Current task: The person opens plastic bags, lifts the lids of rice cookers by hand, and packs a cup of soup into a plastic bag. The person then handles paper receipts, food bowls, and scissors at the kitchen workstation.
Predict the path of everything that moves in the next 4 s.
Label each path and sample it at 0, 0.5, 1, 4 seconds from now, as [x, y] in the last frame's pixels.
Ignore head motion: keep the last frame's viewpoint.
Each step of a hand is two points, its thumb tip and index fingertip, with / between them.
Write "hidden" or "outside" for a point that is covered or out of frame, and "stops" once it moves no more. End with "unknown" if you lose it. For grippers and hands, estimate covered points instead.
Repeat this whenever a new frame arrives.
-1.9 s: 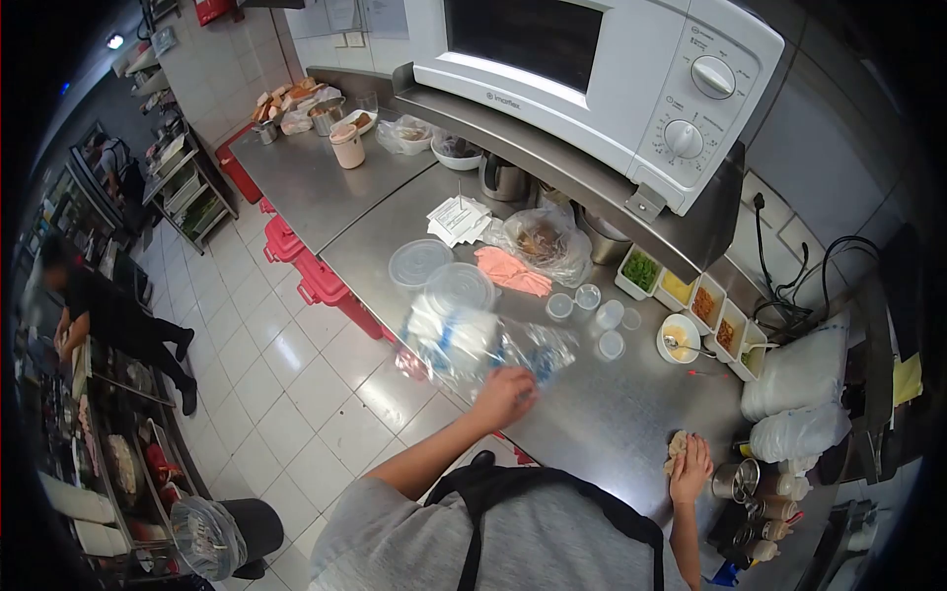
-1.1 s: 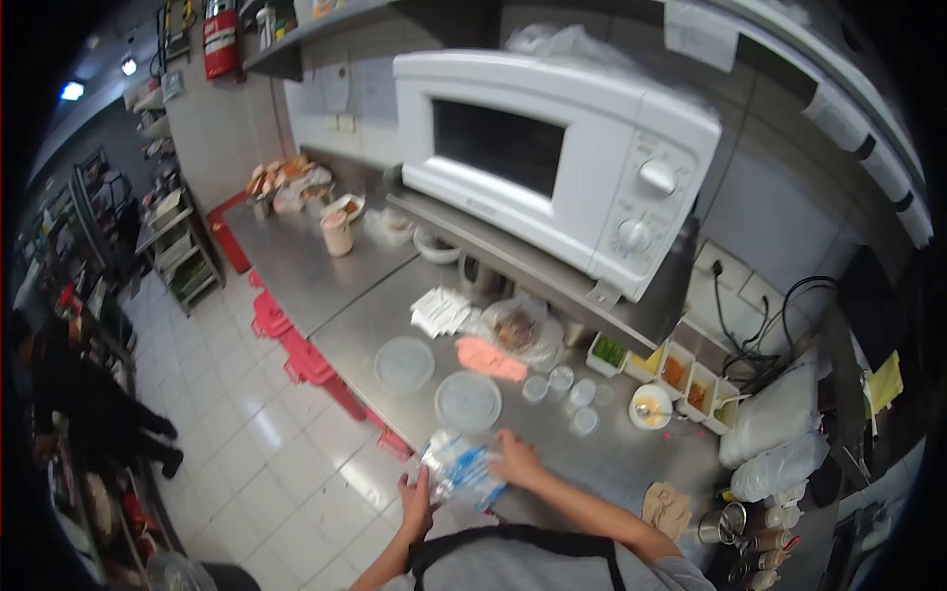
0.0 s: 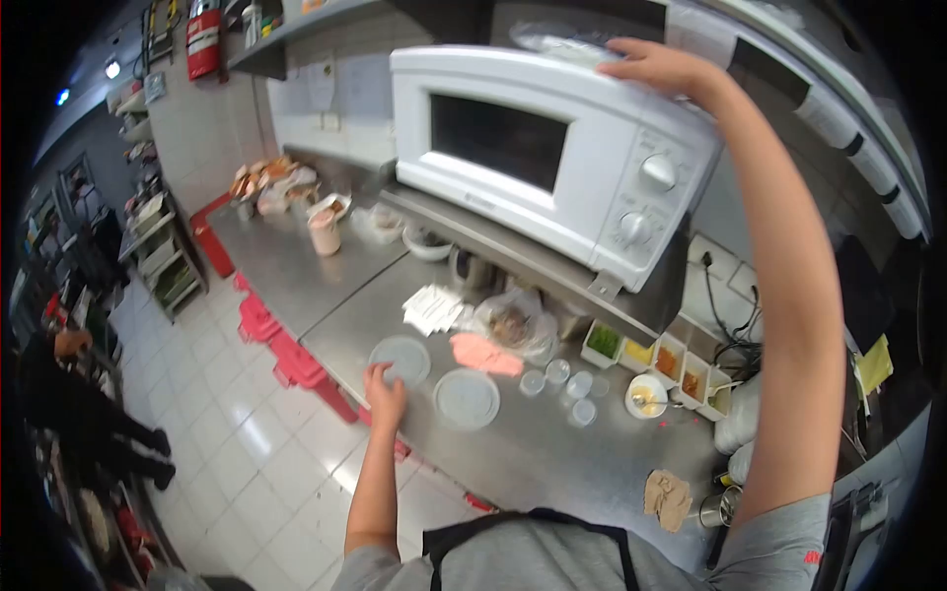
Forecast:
clear plastic packet with blue print: [570, 44] [610, 57] stops
round translucent plastic lid: [400, 361] [373, 390] [363, 397] hidden
round translucent plastic lid: [466, 399] [467, 399] [453, 456] [607, 479]
left hand: [397, 380]/[389, 365] [366, 401]/[344, 395] [362, 409]/[337, 383] [615, 505]/[603, 481]
right hand: [603, 68]/[606, 37] [466, 445]/[456, 418] [467, 485]/[457, 470] [638, 499]/[648, 479]

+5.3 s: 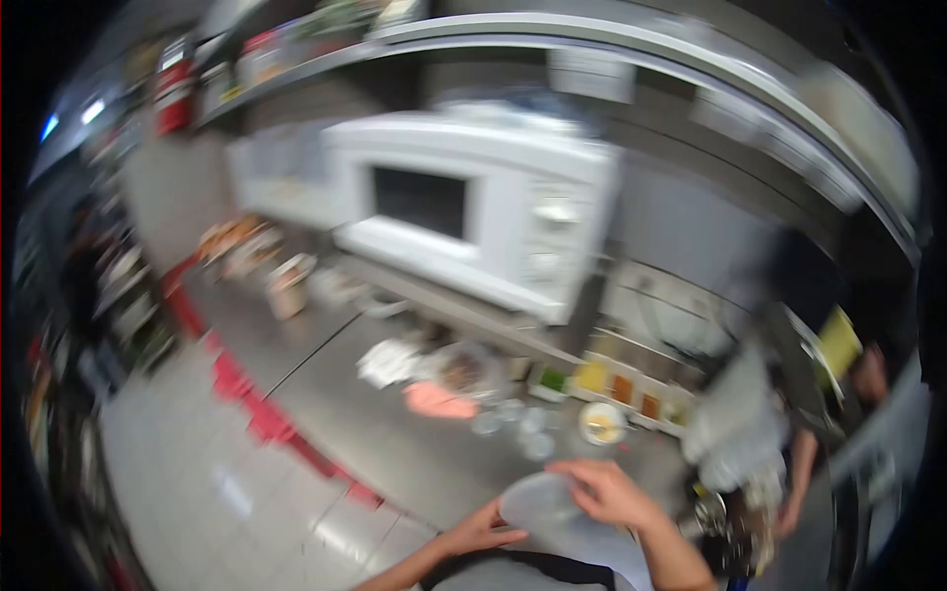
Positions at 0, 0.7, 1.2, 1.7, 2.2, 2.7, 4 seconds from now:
left hand: [524, 532]/[526, 505] [529, 514]/[531, 512] [527, 520]/[531, 518] [545, 529]/[548, 530] outside outside outside
right hand: [577, 490]/[556, 466] [757, 67]/[747, 53] [727, 291]/[743, 271] outside outside outside unknown

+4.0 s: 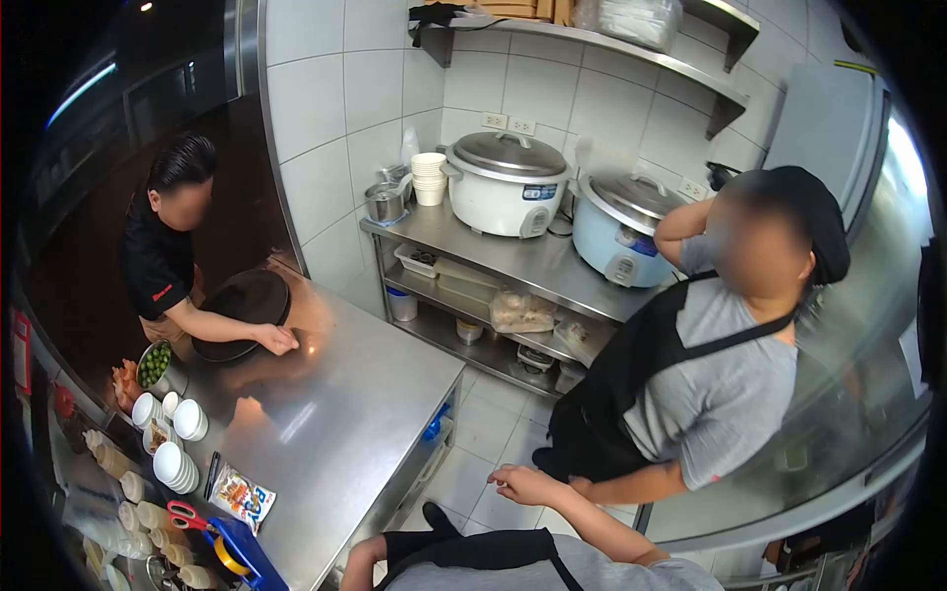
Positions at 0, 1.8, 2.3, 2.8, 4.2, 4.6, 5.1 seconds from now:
steel lid of the white rice cooker: [509, 154] [509, 154] [509, 154] [509, 154] [522, 116] [509, 155] [508, 157]

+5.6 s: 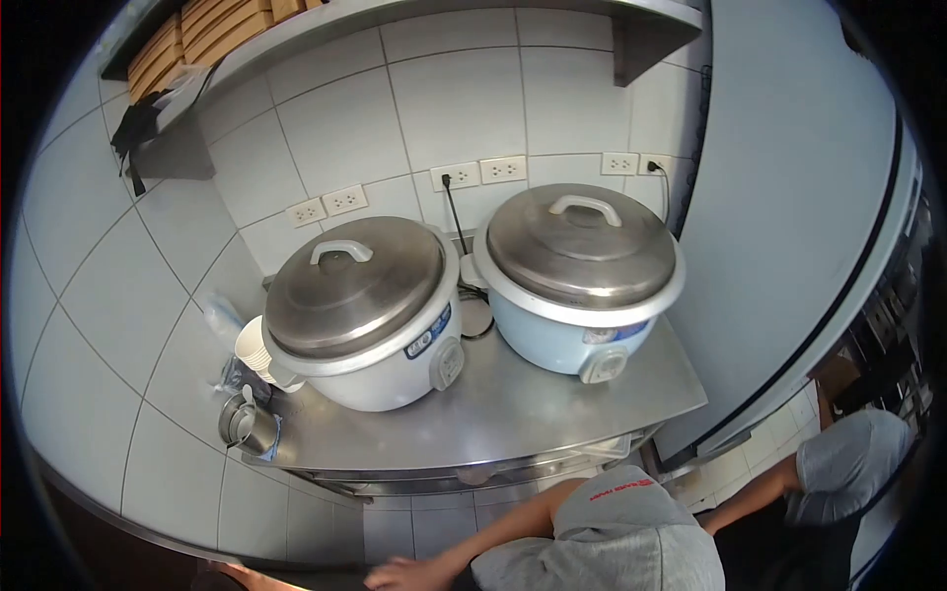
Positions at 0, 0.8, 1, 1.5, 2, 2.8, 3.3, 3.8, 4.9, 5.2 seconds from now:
left hand: outside/[388, 589] outside outside outside outside unknown

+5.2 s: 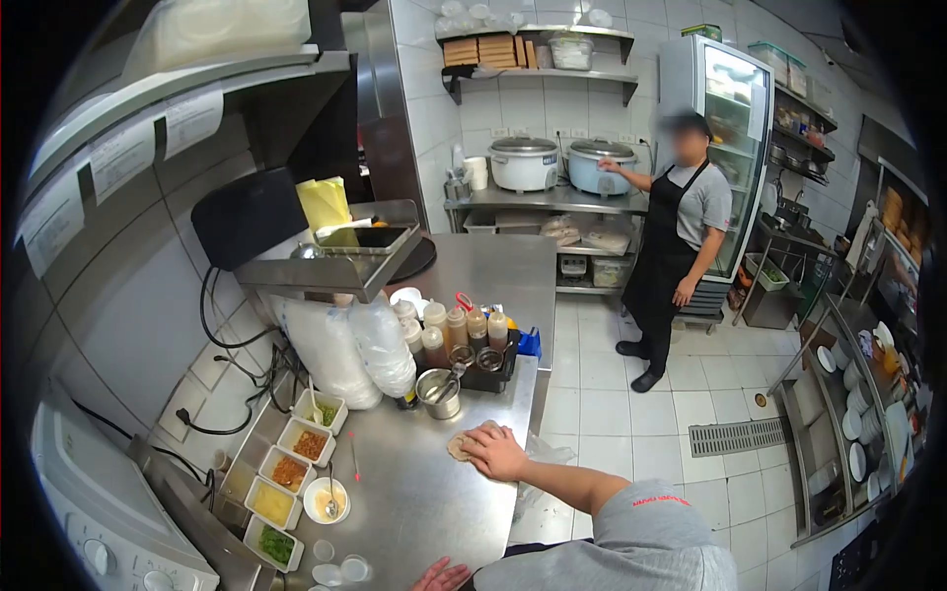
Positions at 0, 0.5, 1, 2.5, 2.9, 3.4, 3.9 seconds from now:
tan wiping cloth: [469, 445] [486, 452] [486, 452] [470, 448] [468, 449] [459, 451] [455, 460]
left hand: [433, 577]/[449, 563] [430, 576]/[446, 564] [425, 580]/[442, 567] [421, 577]/[439, 563] [421, 576]/[438, 561] [419, 573]/[432, 557] outside
right hand: [474, 463]/[465, 448] [538, 186]/[528, 178] [470, 443]/[463, 418] [470, 456]/[470, 435] stops

